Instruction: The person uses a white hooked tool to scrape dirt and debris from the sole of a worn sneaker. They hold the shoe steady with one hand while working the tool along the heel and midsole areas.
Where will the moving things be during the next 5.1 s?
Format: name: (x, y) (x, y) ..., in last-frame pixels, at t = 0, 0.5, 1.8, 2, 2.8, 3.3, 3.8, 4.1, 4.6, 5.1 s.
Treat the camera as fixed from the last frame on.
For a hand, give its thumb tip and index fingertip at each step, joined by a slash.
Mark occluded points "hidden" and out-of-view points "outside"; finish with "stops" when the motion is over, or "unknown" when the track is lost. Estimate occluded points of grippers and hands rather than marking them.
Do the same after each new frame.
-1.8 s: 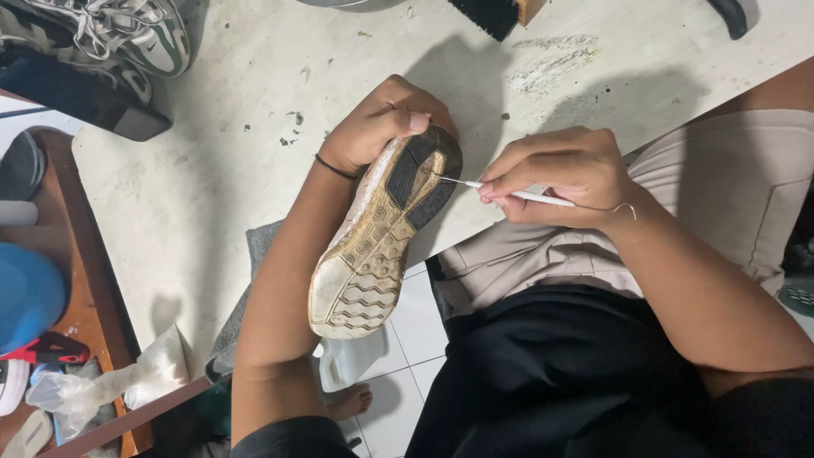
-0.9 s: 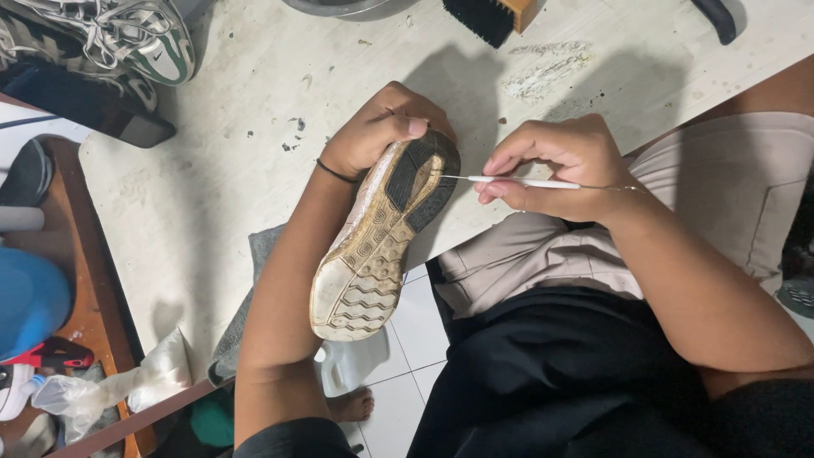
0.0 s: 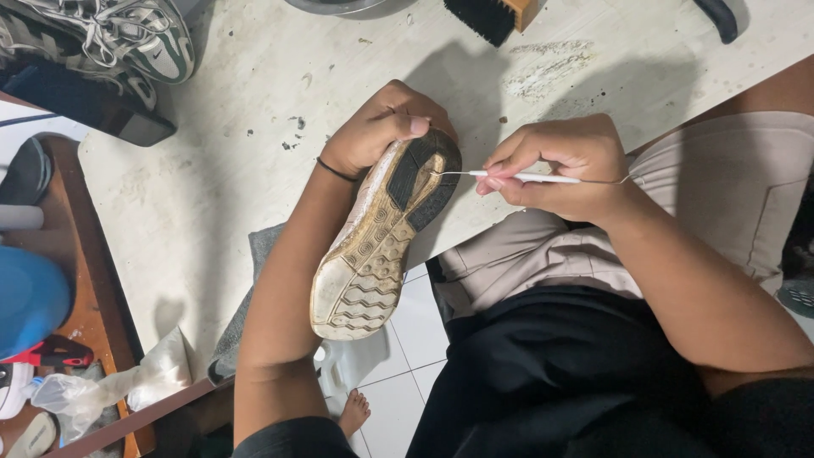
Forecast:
white hooked pick tool: (527, 177) (528, 182) (530, 181) (532, 181) (531, 176) (511, 191) (498, 168) (490, 137) (492, 135) (498, 127)
left hand: (436, 125)/(448, 151) (437, 127)/(449, 151) (440, 127)/(453, 151) (440, 126)/(453, 150) (441, 126)/(455, 148) (417, 128)/(443, 152) (436, 138)/(461, 157) (440, 138)/(461, 152) stops
right hand: (488, 186)/(495, 178) (488, 191)/(495, 183) (488, 190)/(497, 181) (491, 190)/(501, 181) (488, 187)/(497, 176) (472, 208)/(478, 198) (468, 198)/(467, 184) (465, 160)/(456, 164) (467, 159)/(460, 163) (472, 149)/(467, 151)

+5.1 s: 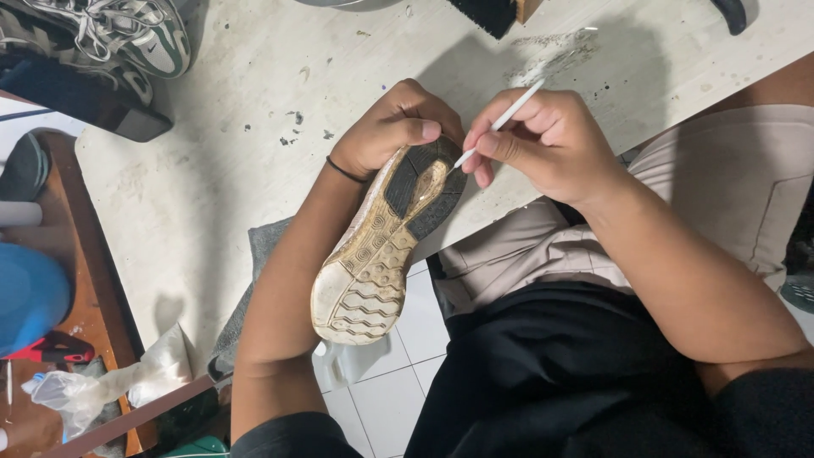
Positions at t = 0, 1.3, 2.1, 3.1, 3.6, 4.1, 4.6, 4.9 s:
right hand: (473, 144)/(468, 146) (470, 148)/(464, 149) (472, 158)/(463, 162) (478, 146)/(472, 149) (472, 144)/(467, 143) (475, 152)/(465, 159) (476, 152)/(467, 155) (477, 146)/(469, 153)

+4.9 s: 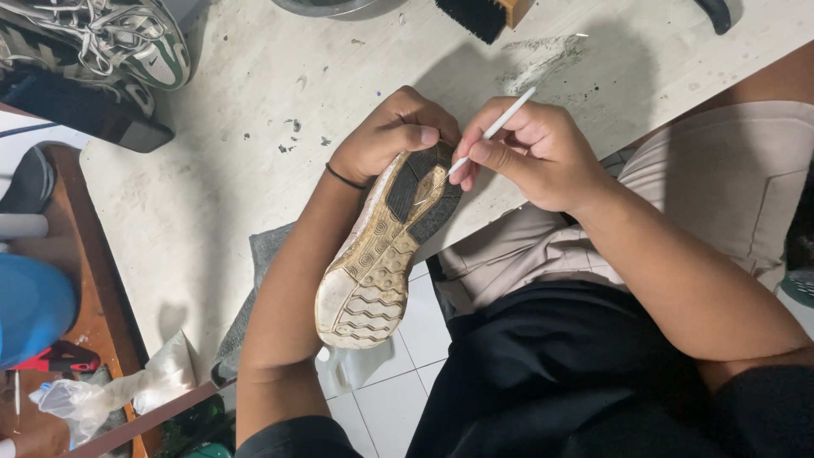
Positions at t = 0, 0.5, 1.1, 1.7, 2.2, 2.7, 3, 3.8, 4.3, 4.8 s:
white hooked pick tool: (492, 131) (494, 130) (491, 135) (494, 138) (495, 139) (496, 139) (496, 140) (506, 163) (519, 148) (499, 151)
left hand: (442, 137)/(458, 154) (443, 141)/(473, 149) (443, 140)/(475, 149) (441, 141)/(476, 148) (443, 142)/(475, 152) (443, 142)/(476, 149) (442, 140)/(473, 150) (438, 138)/(470, 150) (432, 143)/(468, 155) (434, 139)/(465, 148)
right hand: (468, 149)/(460, 156) (467, 147)/(458, 159) (463, 153)/(456, 164) (467, 157)/(460, 168) (466, 158)/(459, 168) (467, 160)/(460, 170) (467, 157)/(459, 170) (468, 170)/(460, 186) (487, 160)/(474, 173) (470, 165)/(457, 174)

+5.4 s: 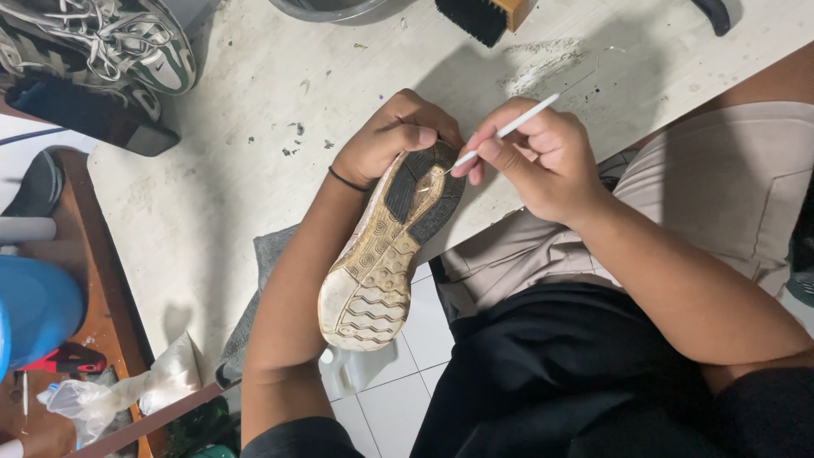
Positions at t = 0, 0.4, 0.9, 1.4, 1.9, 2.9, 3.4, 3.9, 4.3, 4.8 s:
worn pale pink sneaker: (385, 247) (386, 247) (386, 247) (387, 247) (386, 248) (387, 248) (391, 248) (383, 244) (395, 216) (409, 234)
white hooked pick tool: (506, 130) (517, 117) (528, 113) (541, 110) (516, 133) (520, 122) (533, 128) (562, 105) (553, 118) (583, 94)
left hand: (441, 140)/(472, 146) (439, 137)/(463, 153) (440, 138)/(465, 151) (439, 140)/(463, 156) (440, 140)/(462, 158) (441, 142)/(471, 147) (445, 146)/(478, 149) (425, 138)/(455, 150) (388, 82)/(431, 113) (427, 154)/(442, 114)
right hand: (480, 141)/(470, 149) (489, 132)/(482, 135) (500, 129)/(494, 126) (511, 120)/(506, 123) (488, 149)/(477, 150) (490, 133)/(482, 138) (499, 133)/(493, 139) (537, 109)/(529, 114) (522, 122)/(514, 116) (561, 95)/(548, 90)

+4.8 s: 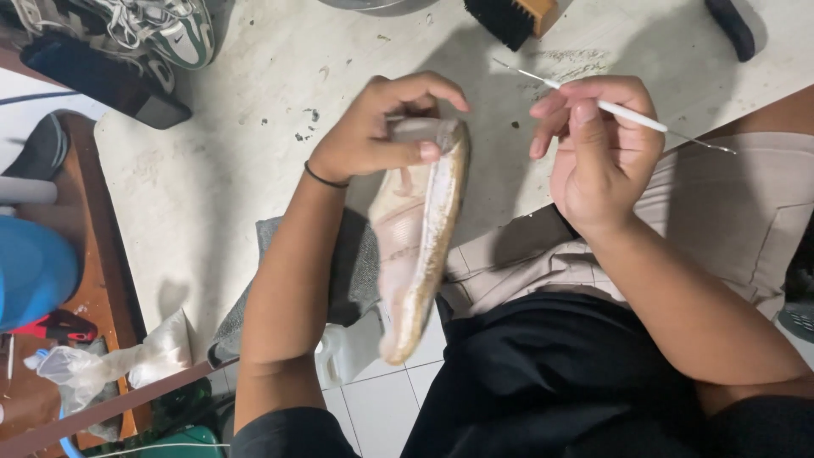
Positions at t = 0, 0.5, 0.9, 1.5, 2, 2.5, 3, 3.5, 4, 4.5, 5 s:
worn pale pink sneaker: (418, 229) (377, 217) (367, 211) (383, 209) (439, 169) (441, 168) (468, 160) (565, 121) (561, 120) (559, 116) (557, 114)
white hooked pick tool: (605, 106) (599, 107) (600, 116) (579, 174) (533, 172) (523, 159) (691, 131) (616, 204) (607, 207) (612, 202) (618, 199)
left hand: (444, 152)/(463, 113) (386, 97)/(393, 112) (371, 104)/(390, 112) (405, 92)/(435, 112) (370, 47)/(401, 56) (383, 189)/(418, 43) (420, 196)/(392, 66) (499, 183)/(471, 102) (503, 198)/(493, 131) (490, 205)/(482, 143) (491, 204)/(484, 142)
right hand: (584, 105)/(570, 99) (573, 106)/(557, 102) (594, 110)/(564, 103) (561, 170)/(546, 162) (489, 234)/(496, 173) (459, 220)/(487, 163) (674, 140)/(684, 114) (574, 181)/(572, 189) (564, 198)/(568, 203) (568, 199)/(578, 198) (573, 195)/(580, 197)

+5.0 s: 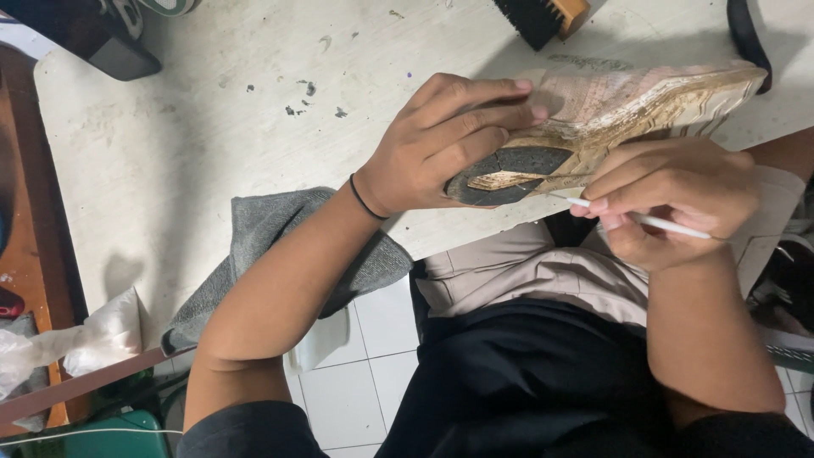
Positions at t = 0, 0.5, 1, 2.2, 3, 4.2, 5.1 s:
white hooked pick tool: (640, 219) (649, 215) (659, 212) (654, 209) (635, 214) (618, 219) (653, 211)
left hand: (514, 211)/(511, 143) (519, 207)/(509, 144) (511, 210)/(514, 141) (525, 202)/(517, 134) (524, 203)/(521, 133) (521, 204)/(521, 128) (522, 202)/(519, 136)
right hand: (594, 210)/(598, 212) (604, 206)/(608, 205) (613, 205)/(618, 203) (615, 194)/(618, 202) (593, 205)/(596, 206) (581, 200)/(580, 212) (615, 207)/(615, 209)

